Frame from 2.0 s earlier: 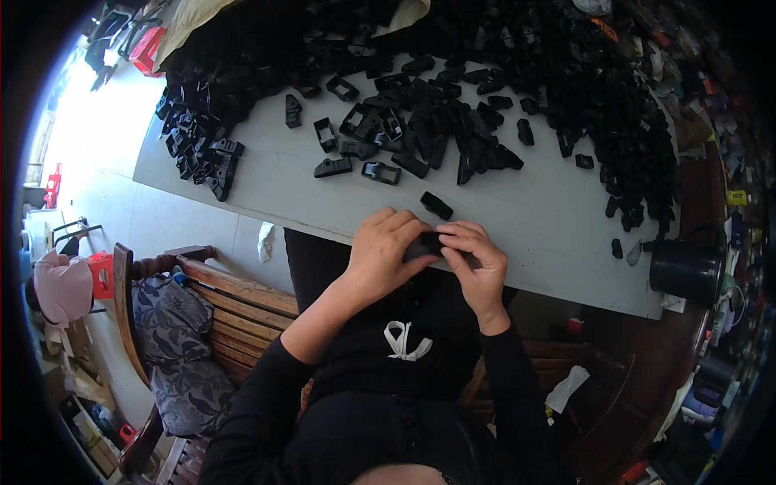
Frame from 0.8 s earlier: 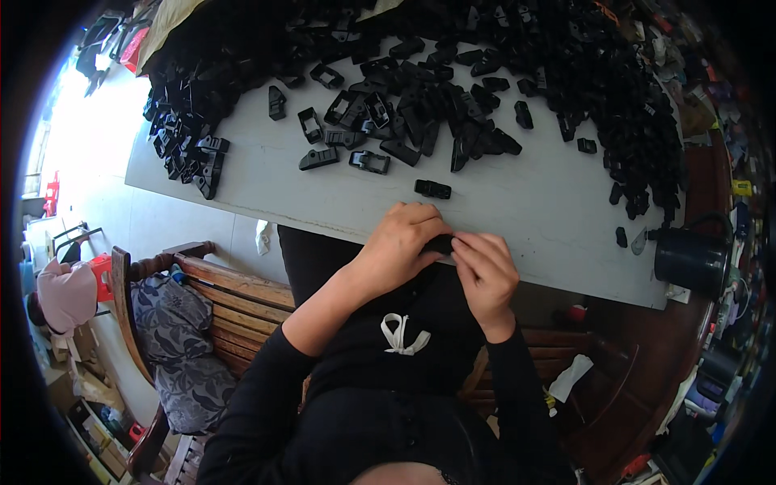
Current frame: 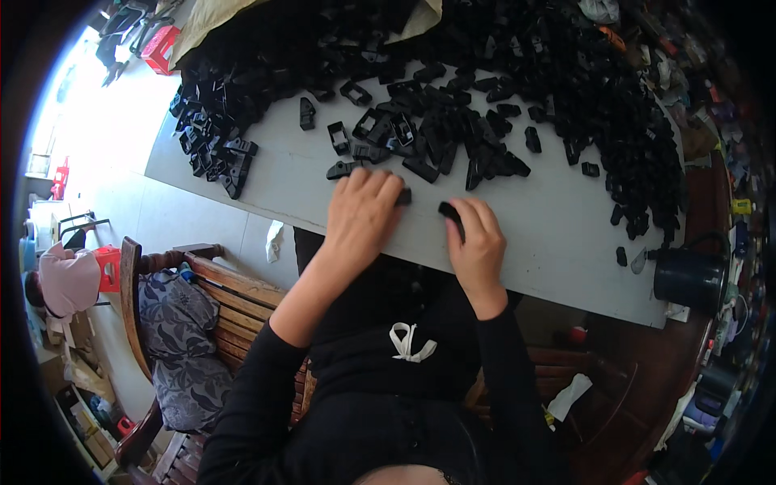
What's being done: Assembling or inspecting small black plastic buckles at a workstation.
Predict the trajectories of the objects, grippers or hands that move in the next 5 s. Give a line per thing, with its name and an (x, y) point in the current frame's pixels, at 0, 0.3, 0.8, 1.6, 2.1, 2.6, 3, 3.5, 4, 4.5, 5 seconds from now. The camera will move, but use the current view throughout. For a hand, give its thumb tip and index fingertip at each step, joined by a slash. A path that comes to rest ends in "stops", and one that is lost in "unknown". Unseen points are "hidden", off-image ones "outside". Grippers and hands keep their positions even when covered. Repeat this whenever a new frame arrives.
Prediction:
black buckle insert: (451, 215) (450, 219) (422, 225) hidden hidden hidden hidden hidden hidden hidden hidden
black buckle housing: (401, 195) (434, 217) (408, 228) hidden hidden hidden hidden hidden hidden hidden hidden
black buckle housing: (421, 169) (421, 169) (421, 169) (424, 172) (427, 210) (428, 216) (446, 236) stops
black buckle insert: hidden hidden hidden (486, 161) (448, 213) hidden hidden hidden hidden hidden hidden
black buckle housing: (343, 170) (343, 170) (343, 170) (343, 170) (343, 170) (343, 170) (366, 176) (424, 205) (427, 211) (444, 233) (444, 233)
black buckle insert: hidden hidden hidden hidden hidden hidden (470, 180) (438, 209) hidden hidden hidden
black buckle insert: hidden hidden hidden hidden hidden hidden hidden (477, 188) (477, 188) (477, 188) (464, 199)
black buckle housing: (369, 153) (369, 153) (369, 153) (369, 153) (369, 153) (369, 153) (369, 153) (369, 153) (369, 153) (369, 153) (415, 190)
left hand: (397, 204)/(400, 186) (437, 219)/(428, 207) (420, 236)/(423, 213) (408, 179)/(420, 163) (421, 222)/(425, 200) (408, 218)/(411, 199) (364, 197)/(362, 185) (421, 218)/(426, 188) (423, 226)/(428, 195) (401, 199)/(404, 173) (409, 206)/(408, 181)
right hand: (452, 218)/(453, 196) (448, 230)/(453, 207) (430, 233)/(423, 220) (494, 173)/(491, 156) (452, 213)/(453, 198) (445, 238)/(439, 219) (467, 189)/(473, 180) (445, 214)/(446, 198) (444, 225)/(440, 210) (453, 237)/(449, 208) (461, 208)/(470, 192)

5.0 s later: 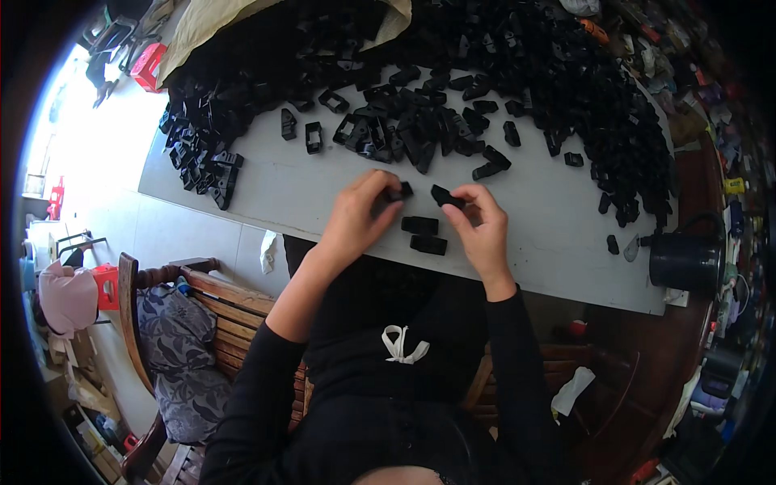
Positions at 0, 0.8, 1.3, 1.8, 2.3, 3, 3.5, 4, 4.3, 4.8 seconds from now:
black buckle housing: (313, 137) (317, 135) (415, 192) (416, 199) (424, 211) (424, 211) hidden hidden hidden hidden
black buckle insert: (485, 171) (483, 173) (490, 181) (432, 201) hidden hidden hidden hidden hidden hidden
black buckle insert: (497, 158) (497, 158) (497, 158) (497, 158) (497, 158) (443, 222) (430, 202) hidden hidden hidden
black buckle housing: hidden hidden hidden hidden hidden (394, 139) (407, 206) (409, 211) (418, 209) hidden
black buckle housing: hidden hidden hidden hidden hidden hidden (337, 166) (337, 166) (343, 165) (395, 184)
black buckle insert: hidden hidden hidden hidden hidden hidden hidden hidden (432, 159) (430, 195)
left hand: (395, 208)/(392, 184) (326, 147)/(317, 134) (403, 207)/(401, 195) (409, 210)/(412, 183) (417, 172)/(431, 159) (395, 150)/(385, 142) (401, 217)/(404, 189) (392, 217)/(395, 196) (347, 180)/(338, 158) (402, 191)/(403, 176)
right hand: (446, 207)/(454, 191) (483, 196)/(477, 177) (496, 194)/(495, 177) (441, 208)/(437, 190) (471, 197)/(477, 184) (427, 214)/(433, 206) (432, 213)/(424, 200) (443, 230)/(424, 209) (426, 169)/(441, 156) (437, 199)/(445, 190)

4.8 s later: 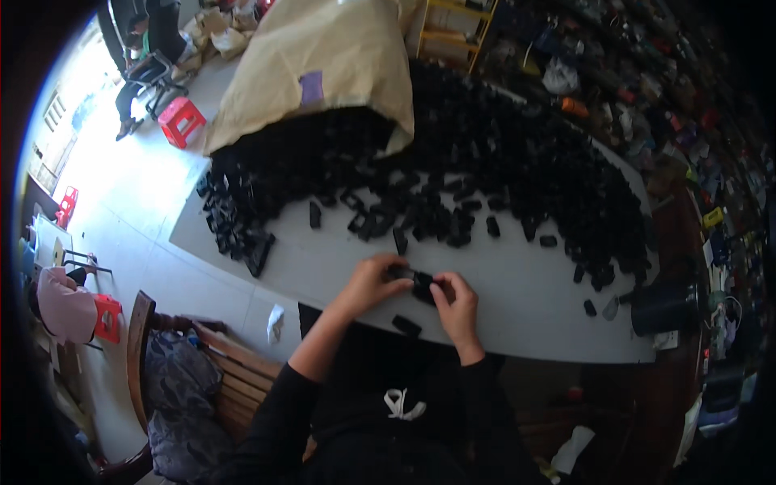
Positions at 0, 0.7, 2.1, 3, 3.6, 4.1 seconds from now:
black buckle housing: hidden hidden (419, 279) (405, 288) (413, 301) (413, 301)
black buckle housing: (400, 240) (400, 240) (399, 250) (383, 248) (388, 248) (396, 271)
black buckle insert: hidden hidden hidden hidden (471, 244) (445, 261)
left hand: (403, 279)/(404, 266) (402, 291)/(404, 272) (399, 264)/(392, 260) (409, 301)/(406, 277) (390, 274)/(385, 251) (392, 280)/(390, 261)
right hand: (432, 286)/(438, 278) (408, 287)/(401, 273) (449, 261)/(448, 254) (427, 292)/(422, 279) (462, 250)/(465, 242) (445, 262)/(443, 249)

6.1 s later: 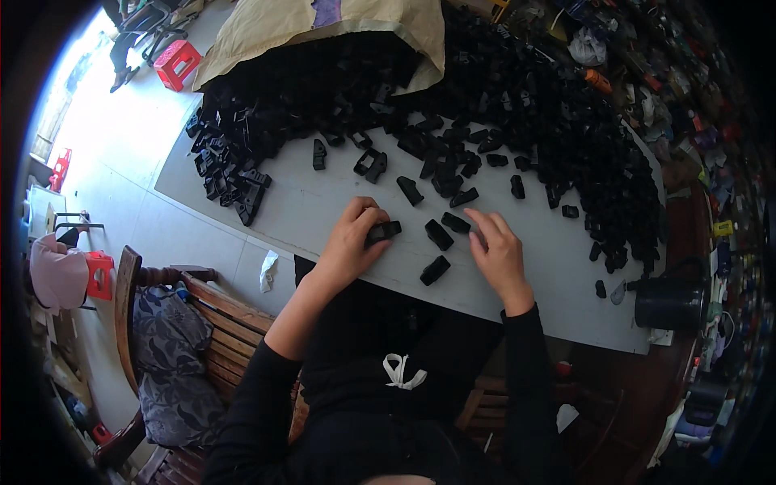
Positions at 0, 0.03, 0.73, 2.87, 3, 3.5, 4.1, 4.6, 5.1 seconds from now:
black buckle housing: (383, 232) (383, 232) (387, 238) (432, 284) (432, 284) (432, 284) (432, 284) hidden hidden
black buckle housing: (410, 190) (410, 190) (410, 190) (416, 221) (419, 229) (424, 241) (417, 240) (415, 273) (415, 273)
black buckle insert: hidden hidden hidden (511, 191) (507, 199) (475, 224) (431, 242) hidden hidden
bunch of black buckle parts: hidden hidden hidden (443, 171) (443, 171) (443, 171) (443, 171) (443, 171) (449, 189)
left hand: (384, 243)/(386, 214) (384, 244)/(386, 217) (391, 255)/(383, 237) (407, 217)/(412, 209) (413, 231)/(418, 216) (414, 252)/(417, 232) (416, 251)/(418, 231) (395, 188)/(388, 151) (456, 216)/(457, 164)
right hand: (472, 235)/(463, 213) (470, 235)/(463, 213) (474, 236)/(456, 219) (521, 200)/(518, 177) (512, 210)/(508, 183) (471, 240)/(470, 224) (438, 250)/(432, 232) (446, 244)/(441, 225) (464, 178)/(466, 157)

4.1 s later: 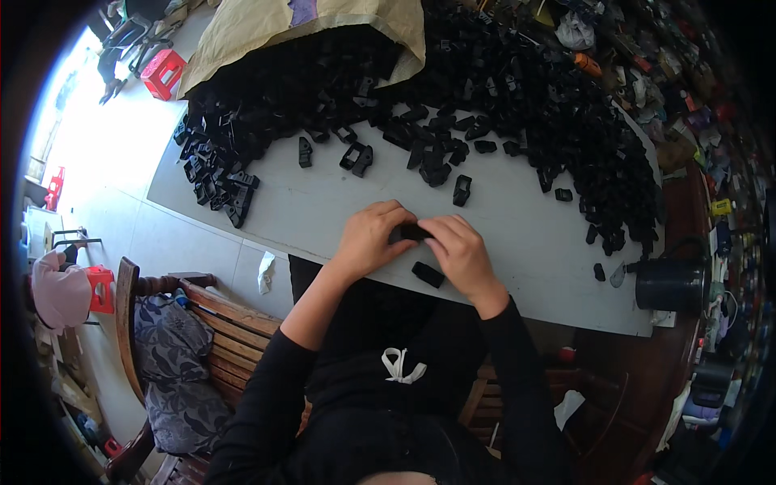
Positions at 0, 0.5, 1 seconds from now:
black buckle housing: (410, 232) (409, 264) (409, 264)
bunch of black buckle parts: (433, 159) (433, 159) (441, 178)
left hand: (410, 243)/(411, 222) (385, 180)/(376, 143) (449, 206)/(447, 153)
right hand: (432, 240)/(425, 222) (439, 234)/(434, 215) (455, 166)/(456, 145)

